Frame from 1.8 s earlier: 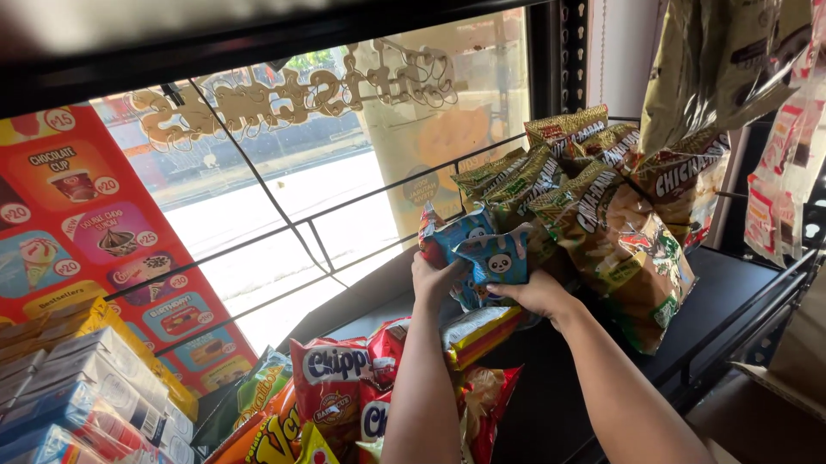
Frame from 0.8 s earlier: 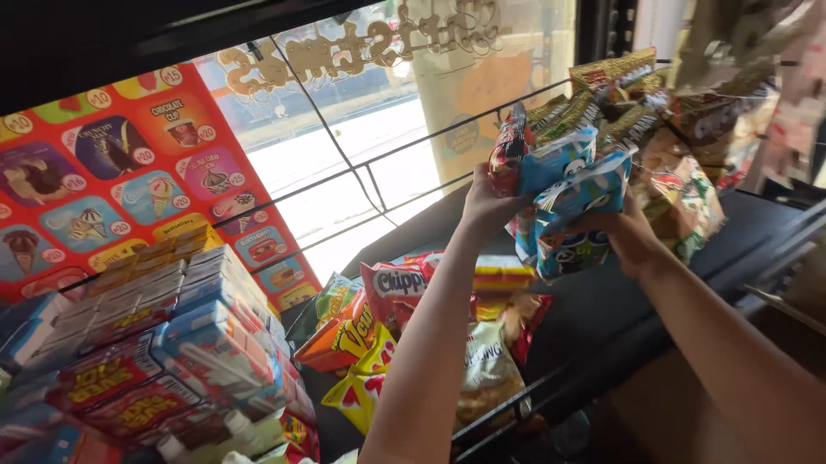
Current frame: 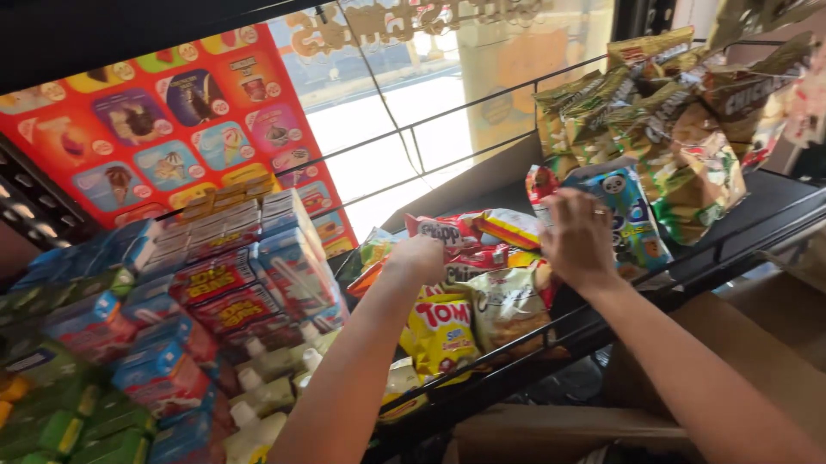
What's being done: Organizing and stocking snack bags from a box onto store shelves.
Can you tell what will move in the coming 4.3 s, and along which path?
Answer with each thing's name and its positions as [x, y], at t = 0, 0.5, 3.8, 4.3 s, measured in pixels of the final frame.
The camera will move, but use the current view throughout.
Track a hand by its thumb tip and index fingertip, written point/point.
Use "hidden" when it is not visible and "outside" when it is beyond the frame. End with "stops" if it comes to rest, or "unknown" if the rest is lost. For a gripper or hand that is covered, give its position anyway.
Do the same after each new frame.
bunch of blue panda and red 3D snack bags: [604, 222] [583, 219] stops
red Chippy snack bag: [441, 236] [434, 237] outside outside
red Chippy snack bag: [470, 272] [457, 274] outside outside
left hand: [441, 273]/[434, 259] [431, 227]/[405, 197] outside outside
right hand: [542, 226]/[550, 199] [469, 263]/[466, 245] outside outside

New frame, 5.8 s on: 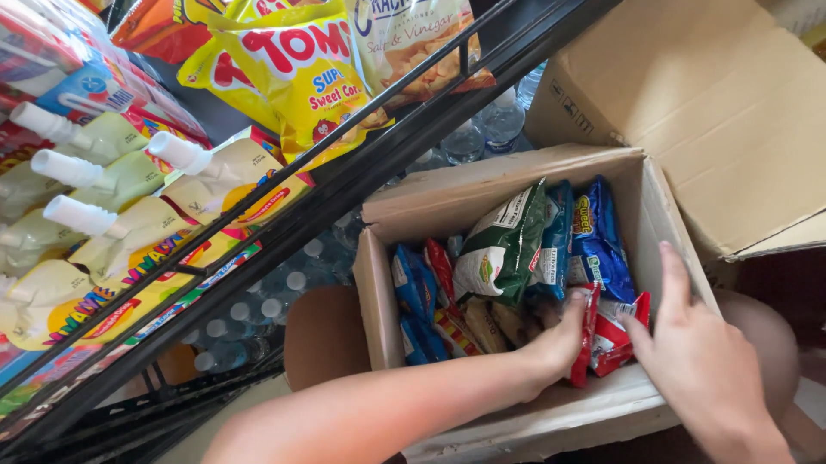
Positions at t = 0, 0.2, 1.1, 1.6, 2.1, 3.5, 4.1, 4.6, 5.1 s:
red Chippy snack bag: [583, 335] [593, 340] [577, 366] hidden hidden hidden hidden hidden [578, 317]
red Chippy snack bag: [622, 333] [622, 333] [626, 352] hidden hidden hidden hidden hidden [612, 363]
red Okeji tempura snack bag: hidden hidden hidden outside outside outside outside [289, 106] [416, 308]
red Okeji tempura snack bag: hidden hidden hidden outside hidden hidden hidden hidden [729, 211]
left hand: [577, 296]/[588, 321] [586, 305]/[583, 326] [562, 323]/[578, 362] [401, 309]/[412, 258] [211, 100]/[158, 47] outside [136, 20]/outside [227, 125]/[227, 79] [392, 298]/[373, 281]
right hand: [629, 323]/[676, 248] [644, 335]/[682, 277] [580, 341]/[581, 328] [483, 285]/[476, 259] outside outside outside unknown

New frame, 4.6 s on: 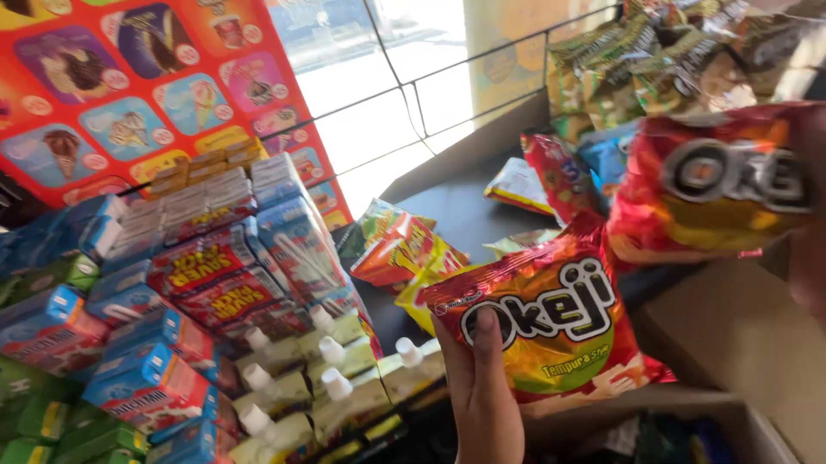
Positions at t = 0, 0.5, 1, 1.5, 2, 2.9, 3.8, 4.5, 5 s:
red Okeji tempura snack bag: [542, 329] [573, 461] outside outside outside outside outside outside hidden
red Okeji tempura snack bag: hidden [812, 425] outside outside outside outside outside outside hidden
left hand: [476, 321]/[454, 287] [535, 453]/[513, 436] outside outside outside outside outside outside [471, 337]/[454, 299]

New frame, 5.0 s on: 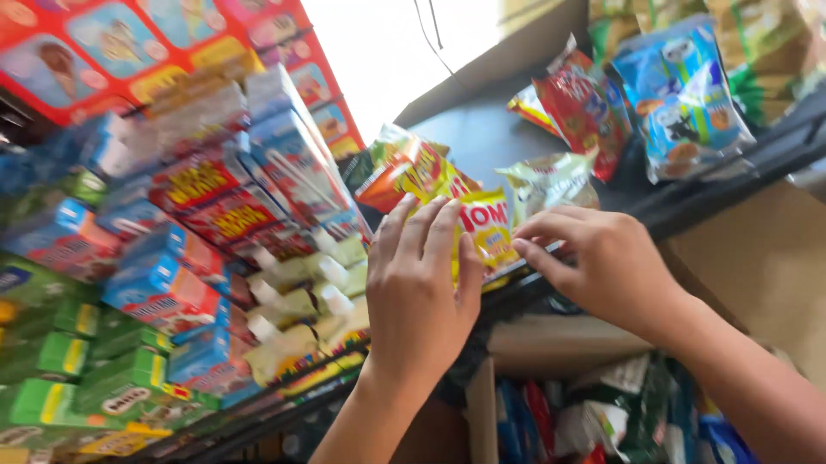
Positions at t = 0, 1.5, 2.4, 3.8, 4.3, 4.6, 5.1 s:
yellow Tomi sweet corn bag: [480, 232] [476, 210] outside [513, 416] [519, 448] outside outside
yellow Tomi sweet corn bag: hidden [498, 275] [604, 263] [561, 434] outside stops
left hand: [470, 241]/[454, 202] [469, 254]/[440, 201] outside/[511, 431] outside/[559, 433] [514, 387]/[494, 348] [496, 397]/[497, 347] [498, 398]/[497, 344]
right hand: [520, 252]/[520, 240] [506, 256]/[473, 226] [644, 281]/[625, 249] [540, 429]/[501, 401] [504, 405]/[510, 374] [498, 415]/[505, 418] [509, 450]/[511, 450]

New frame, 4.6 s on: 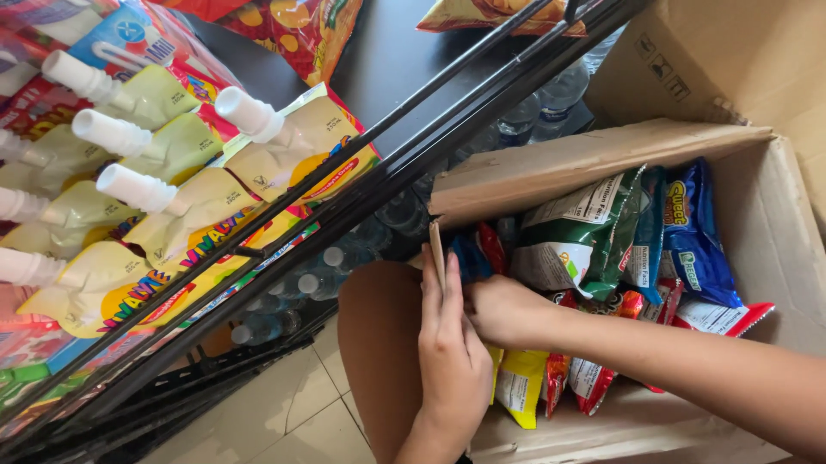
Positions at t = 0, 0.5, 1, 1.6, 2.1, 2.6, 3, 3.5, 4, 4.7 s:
yellow Tomi sweet corn bag: [492, 367] [501, 398] [492, 372] hidden hidden hidden [490, 381] stops
cream Oishi Crackling bag: [501, 13] [501, 13] [501, 13] [501, 13] [512, 16] [586, 57] [544, 273] [567, 253] [539, 273] [535, 286]
left hand: [456, 315]/[452, 251] [458, 316]/[451, 248] [459, 303]/[452, 256] [529, 154]/[521, 50] [517, 37]/outside [633, 175]/[496, 67] [526, 337]/[484, 292] [534, 278]/[545, 261] [520, 228]/[547, 262] [523, 223]/[543, 240]
right hand: [460, 318]/[468, 316] [475, 354]/[478, 349] [491, 357]/[503, 322] outside [551, 36]/outside [700, 80]/outside [611, 215]/[553, 240] [569, 239]/[602, 196] [542, 266]/[558, 222] [545, 264]/[524, 222]

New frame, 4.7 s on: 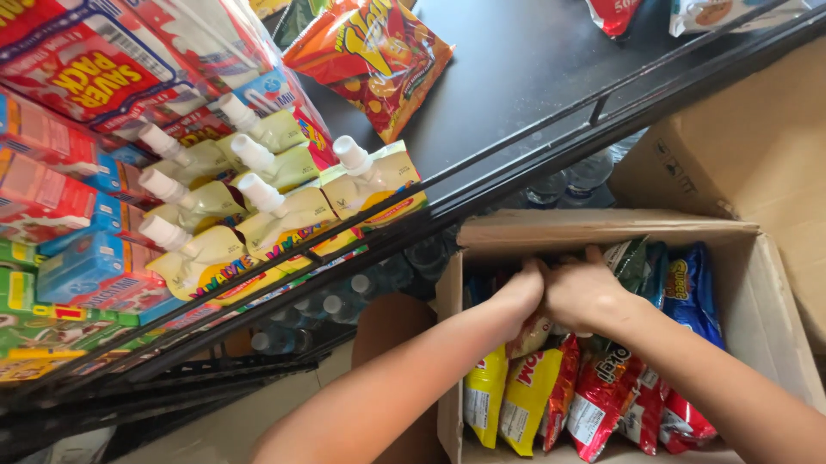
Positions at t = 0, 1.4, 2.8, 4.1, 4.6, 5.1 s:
cream Oishi Crackling bag: [536, 322] hidden hidden [516, 354] stops
orange-red Vcut chips bag: [372, 62] [369, 79] [507, 323] [529, 307] [526, 321] [537, 293]
left hand: [531, 263]/[548, 281] [380, 212]/[421, 161] [490, 397]/[476, 354] [489, 300]/[535, 255] [485, 336]/[530, 265] [524, 342]/[508, 276]
right hand: [546, 299]/[532, 261] [383, 147]/[370, 31] [504, 331]/[537, 281] [522, 411]/[520, 376] [511, 447]/[475, 379] [522, 437]/[512, 371]

